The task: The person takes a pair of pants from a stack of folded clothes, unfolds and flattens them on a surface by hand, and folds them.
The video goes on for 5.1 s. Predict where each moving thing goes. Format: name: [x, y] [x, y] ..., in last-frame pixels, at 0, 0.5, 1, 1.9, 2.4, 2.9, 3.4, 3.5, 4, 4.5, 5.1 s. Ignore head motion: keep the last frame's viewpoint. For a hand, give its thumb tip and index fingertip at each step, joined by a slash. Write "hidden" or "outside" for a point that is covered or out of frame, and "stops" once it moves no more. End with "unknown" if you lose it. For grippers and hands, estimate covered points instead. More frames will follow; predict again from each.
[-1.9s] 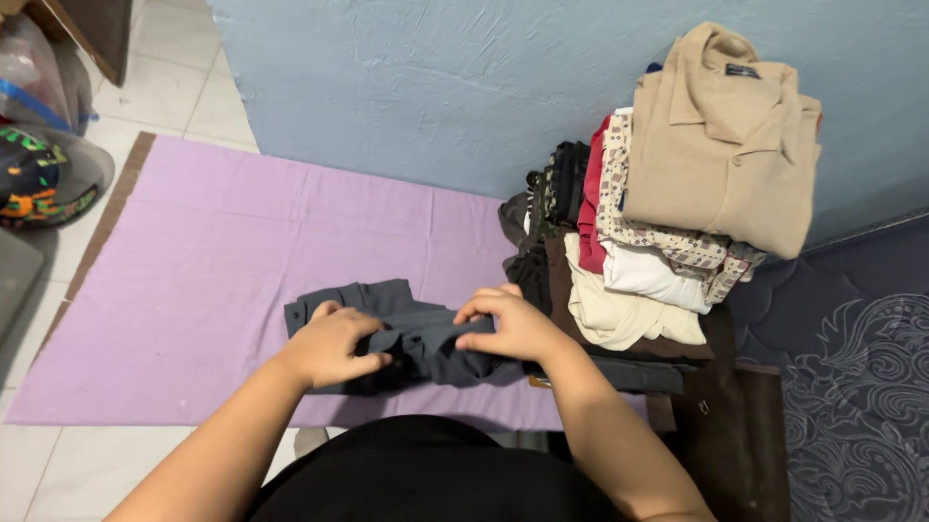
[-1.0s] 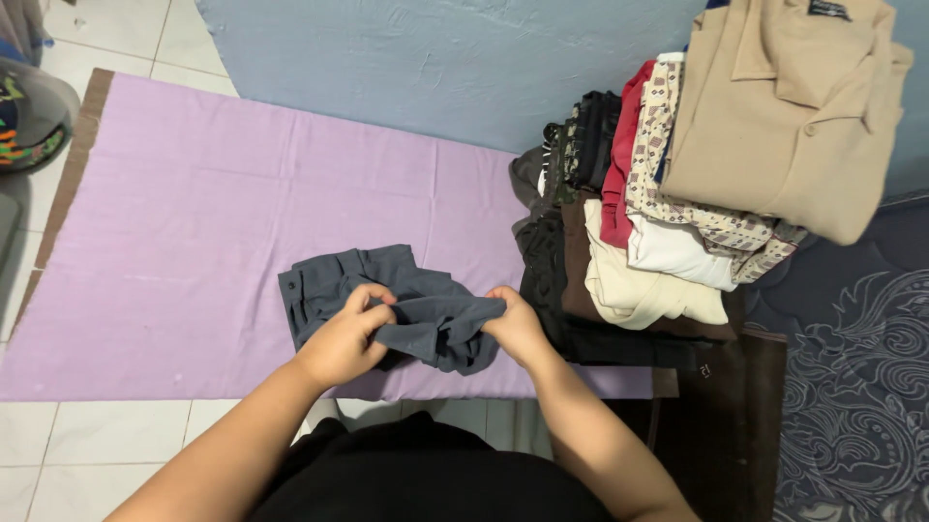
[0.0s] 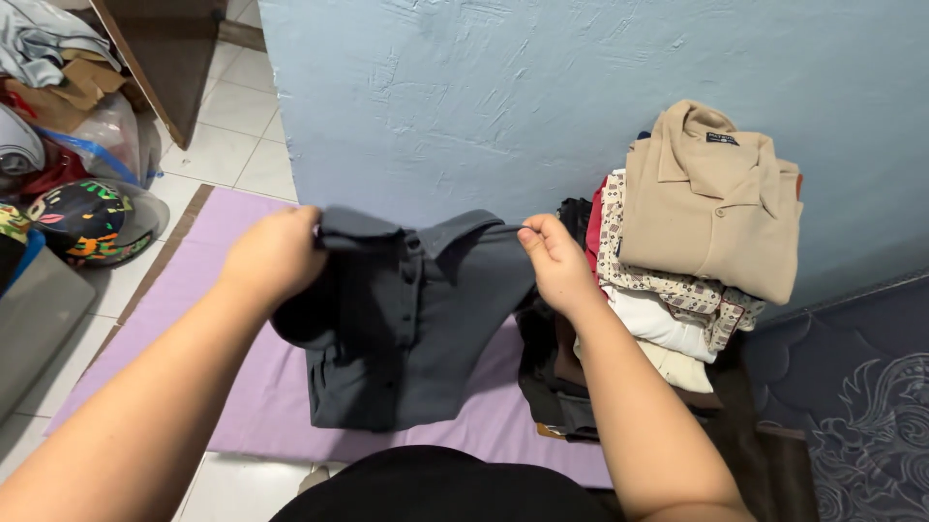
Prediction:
dark gray button-up shirt: [404, 322] [421, 244] [453, 246] [414, 271] [370, 321] [359, 324] stops
left hand: [318, 247]/[317, 223] [260, 119]/[266, 105] [348, 91]/[374, 79] [380, 149]/[398, 159] [272, 258]/[261, 227] [268, 399]/[236, 407] [298, 402]/[288, 438] [330, 417]/[323, 451] [271, 466]/[279, 456] [257, 497]/[256, 475] [274, 436]/[278, 457]
right hand: [518, 230]/[519, 231] [589, 195]/[588, 183] [671, 182]/[659, 158] [411, 309]/[422, 288] [285, 382]/[284, 360] [438, 429]/[461, 395] [421, 451]/[434, 432] [399, 479]/[402, 454] [408, 440]/[404, 447] [447, 391]/[450, 406] [463, 383]/[462, 395]

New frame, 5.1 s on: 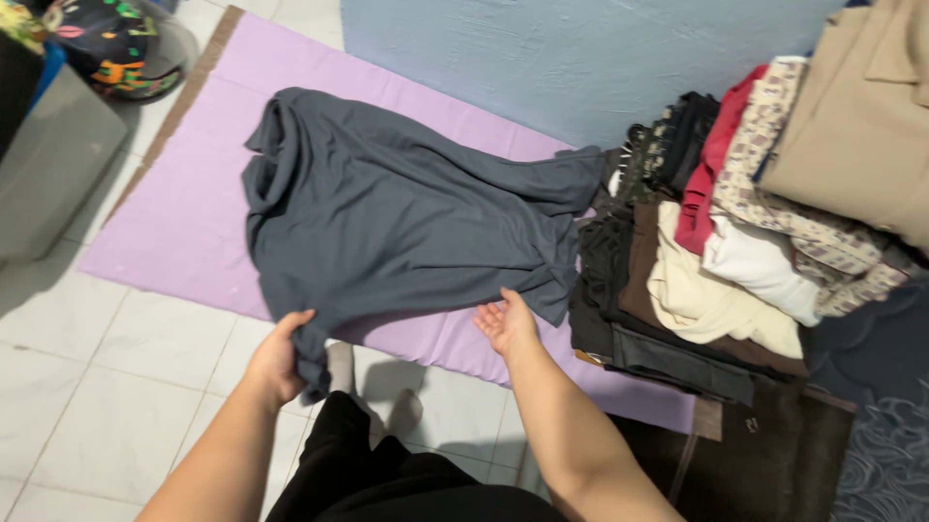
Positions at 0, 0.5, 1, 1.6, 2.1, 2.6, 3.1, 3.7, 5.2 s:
dark gray button-up shirt: [406, 218] [407, 225] [404, 226] [404, 140] [359, 207] [362, 231] [355, 221] [344, 218] [358, 226]
left hand: [308, 312]/[311, 332] [275, 304]/[289, 300] [266, 273]/[290, 286] [196, 42]/[219, 48] [201, 226]/[204, 240] [196, 268]/[181, 280] [197, 319]/[190, 311] [181, 303]/[203, 302] [273, 250]/[266, 251]
right hand: [504, 291]/[499, 302] [501, 318]/[500, 311] [552, 295]/[534, 288] [641, 189]/[628, 177] [528, 321]/[523, 323] [517, 358]/[526, 363] [416, 307]/[430, 297] [333, 290]/[344, 282] [477, 265]/[483, 263]

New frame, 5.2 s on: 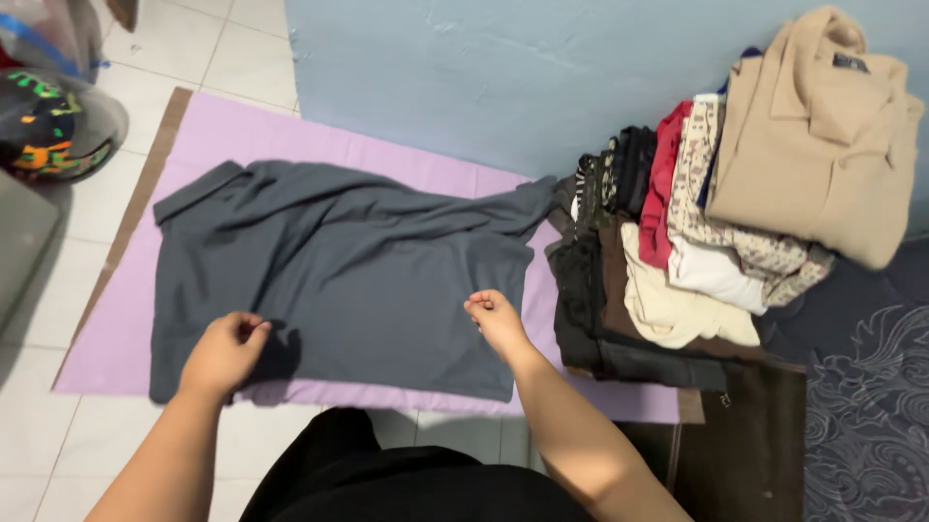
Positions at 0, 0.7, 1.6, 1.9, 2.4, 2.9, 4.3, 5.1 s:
dark gray button-up shirt: [345, 287] [337, 291] [340, 273] [335, 287] [348, 271] [339, 266] [325, 283] [352, 253]
left hand: [266, 328]/[257, 329] [364, 240]/[359, 248] [396, 283]/[388, 285] [379, 289]/[373, 294] [392, 261]/[387, 263] [379, 260]/[374, 263] [232, 206]/[263, 204] [289, 74]/[274, 61]
right hand: [465, 304]/[469, 300] [502, 197]/[539, 211] [506, 213]/[524, 202] [477, 221]/[483, 221] [476, 193]/[484, 187] [496, 213]/[495, 204] [504, 248]/[497, 243] [531, 182]/[523, 196]

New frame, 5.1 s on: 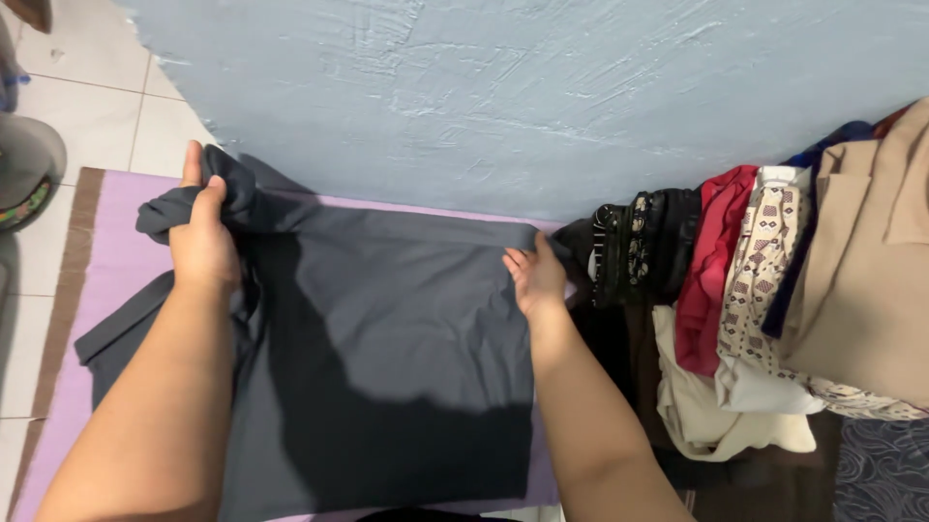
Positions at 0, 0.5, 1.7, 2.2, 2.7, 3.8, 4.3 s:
dark gray button-up shirt: [334, 362] [340, 352] [338, 363] [266, 354] [254, 352] [253, 346] [273, 341]
left hand: [218, 181]/[200, 150] [262, 288]/[218, 275] [140, 326]/[85, 317] [37, 365]/[22, 370] [64, 378]/[55, 386] [90, 309]/[98, 317] [61, 307]/[80, 312]
right hand: [542, 234]/[532, 239] [494, 287]/[528, 276] [322, 262]/[328, 232] [198, 169]/[206, 148] [144, 158]/[144, 139] [177, 71]/[129, 73] [246, 69]/[198, 63]

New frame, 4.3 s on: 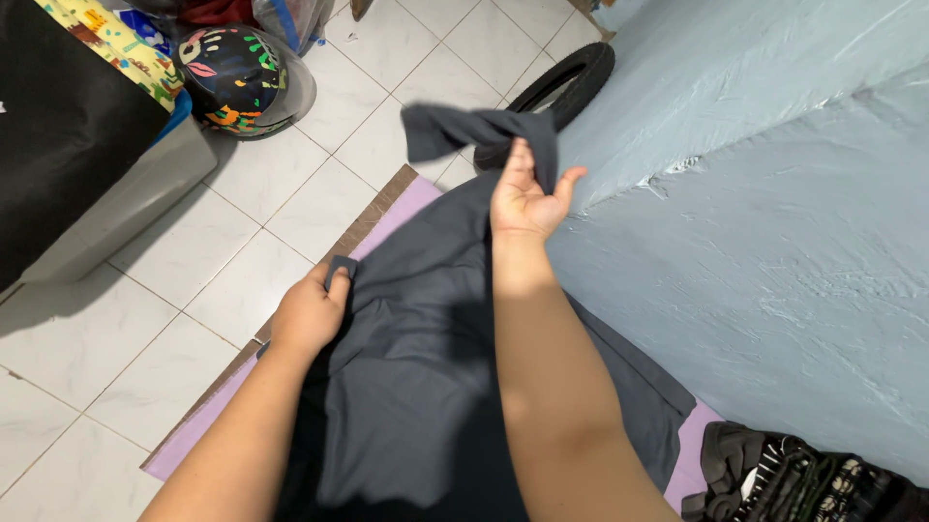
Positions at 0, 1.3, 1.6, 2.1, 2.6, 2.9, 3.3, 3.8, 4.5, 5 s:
dark gray button-up shirt: [453, 384] [454, 399] [450, 398] [448, 408] [446, 417] [437, 423] [425, 401] [439, 412] [471, 400] [474, 402]
left hand: [345, 270]/[339, 274] [275, 402]/[250, 388] [264, 430]/[228, 428] [212, 478]/[199, 477] [171, 470]/[154, 477] [126, 474]/[109, 486] [137, 466]/[116, 468] [487, 504]/[482, 458] [515, 503]/[504, 453] [514, 503]/[502, 452]
right hand: [579, 170]/[542, 145] [495, 459]/[508, 441] outside/[534, 504] outside outside outside outside outside [617, 495]/[641, 498] [622, 482]/[630, 488]

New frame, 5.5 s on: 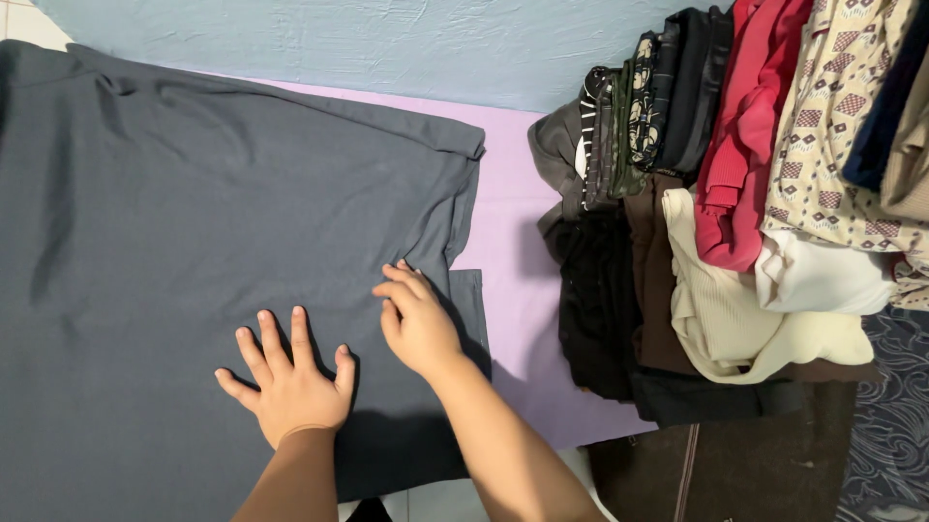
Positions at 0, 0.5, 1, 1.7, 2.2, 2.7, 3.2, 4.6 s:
right hand: [392, 301]/[386, 289] [449, 256]/[464, 258] [485, 257]/[501, 248] [457, 161]/[487, 151] [495, 111]/[501, 107] [449, 171]/[469, 181] [497, 173]/[515, 165] [475, 243]/[495, 208]

